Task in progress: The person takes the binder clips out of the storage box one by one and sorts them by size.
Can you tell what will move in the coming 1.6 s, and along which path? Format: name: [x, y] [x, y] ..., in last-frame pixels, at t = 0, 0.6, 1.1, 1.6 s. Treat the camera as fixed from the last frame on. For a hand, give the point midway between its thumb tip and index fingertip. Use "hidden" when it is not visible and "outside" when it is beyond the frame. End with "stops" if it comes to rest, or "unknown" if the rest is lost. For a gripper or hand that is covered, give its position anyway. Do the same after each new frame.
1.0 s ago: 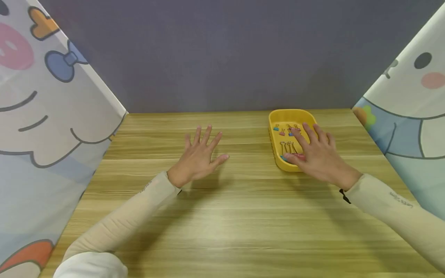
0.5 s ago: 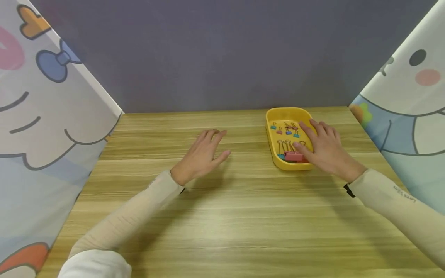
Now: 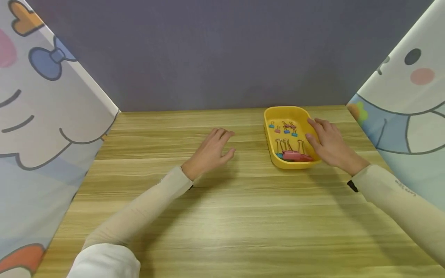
left hand: [235, 141] [260, 143] [280, 145] [288, 149]
right hand: [313, 126] [319, 129] [323, 133] [324, 136]

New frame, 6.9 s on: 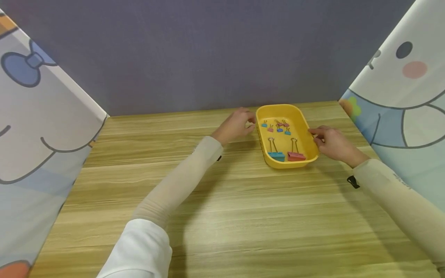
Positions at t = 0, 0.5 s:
left hand: [256, 124] [272, 135]

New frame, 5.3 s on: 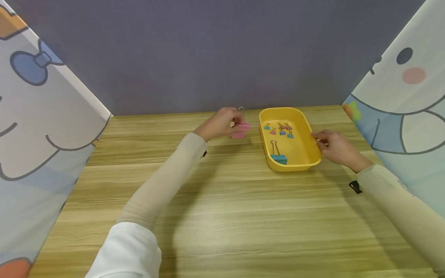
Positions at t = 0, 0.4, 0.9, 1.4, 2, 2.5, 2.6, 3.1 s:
large pink binder clip: [243, 126] [226, 129] [223, 132] [227, 133] [228, 129] stops
left hand: [241, 127] [224, 131] [220, 134] [221, 135] [228, 130] [257, 134] [262, 136] [275, 144]

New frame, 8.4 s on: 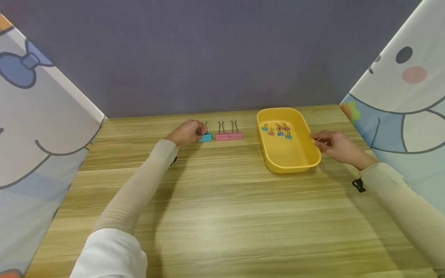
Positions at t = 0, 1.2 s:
left hand: [201, 137] [258, 127]

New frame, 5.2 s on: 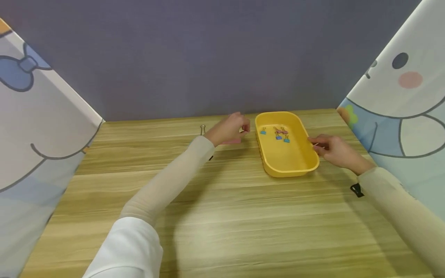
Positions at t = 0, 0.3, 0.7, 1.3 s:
small pink binder clip: [245, 129] [238, 144] [239, 151] [241, 152]
left hand: [248, 133] [241, 147] [240, 154] [241, 155]

